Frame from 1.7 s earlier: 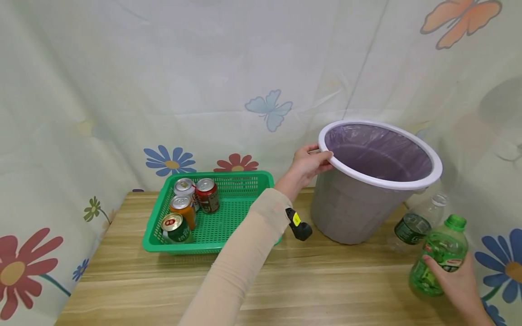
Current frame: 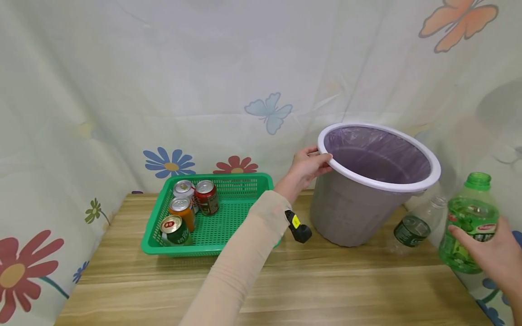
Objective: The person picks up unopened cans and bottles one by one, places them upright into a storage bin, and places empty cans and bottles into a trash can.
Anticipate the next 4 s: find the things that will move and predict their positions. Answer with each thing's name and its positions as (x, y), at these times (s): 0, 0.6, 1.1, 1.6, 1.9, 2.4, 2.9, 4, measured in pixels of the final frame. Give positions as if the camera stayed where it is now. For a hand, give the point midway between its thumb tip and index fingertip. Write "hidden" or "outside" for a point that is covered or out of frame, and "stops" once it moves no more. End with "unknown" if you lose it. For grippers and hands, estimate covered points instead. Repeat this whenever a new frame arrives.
green tea plastic bottle: (471, 225) (471, 210) (479, 195) (481, 184) (482, 175) (490, 160) (487, 144) (455, 119)
right hand: (452, 218) (456, 204) (466, 190) (474, 180) (471, 172) (489, 149) (476, 141) (434, 124)

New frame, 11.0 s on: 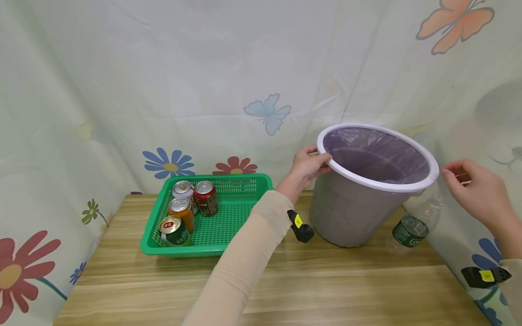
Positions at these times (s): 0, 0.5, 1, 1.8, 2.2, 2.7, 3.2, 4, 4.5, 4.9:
right hand: (444, 172) (448, 187) (452, 200) (450, 212) (445, 212) (440, 214) (438, 216) (429, 217) (426, 221) (422, 221)

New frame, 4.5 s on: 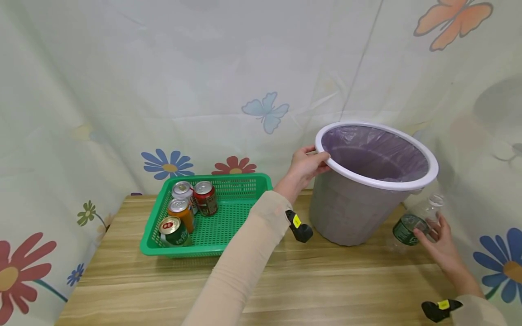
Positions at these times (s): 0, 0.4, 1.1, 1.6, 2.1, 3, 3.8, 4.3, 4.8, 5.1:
clear water bottle with dark green label: (411, 229) (411, 229) (411, 228) (416, 229) (427, 230) (455, 221) (473, 200) (480, 185) (481, 167) (478, 158)
right hand: (426, 219) (422, 219) (415, 218) (416, 218) (426, 218) (449, 207) (466, 185) (473, 169) (472, 153) (469, 143)

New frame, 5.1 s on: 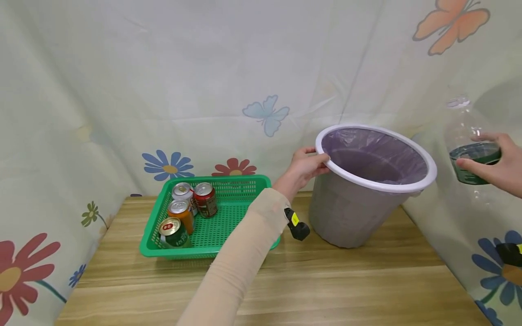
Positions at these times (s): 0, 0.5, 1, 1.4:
clear water bottle with dark green label: (475, 161) (472, 148) (458, 139) (446, 130)
right hand: (467, 146) (461, 134) (446, 126) (436, 120)

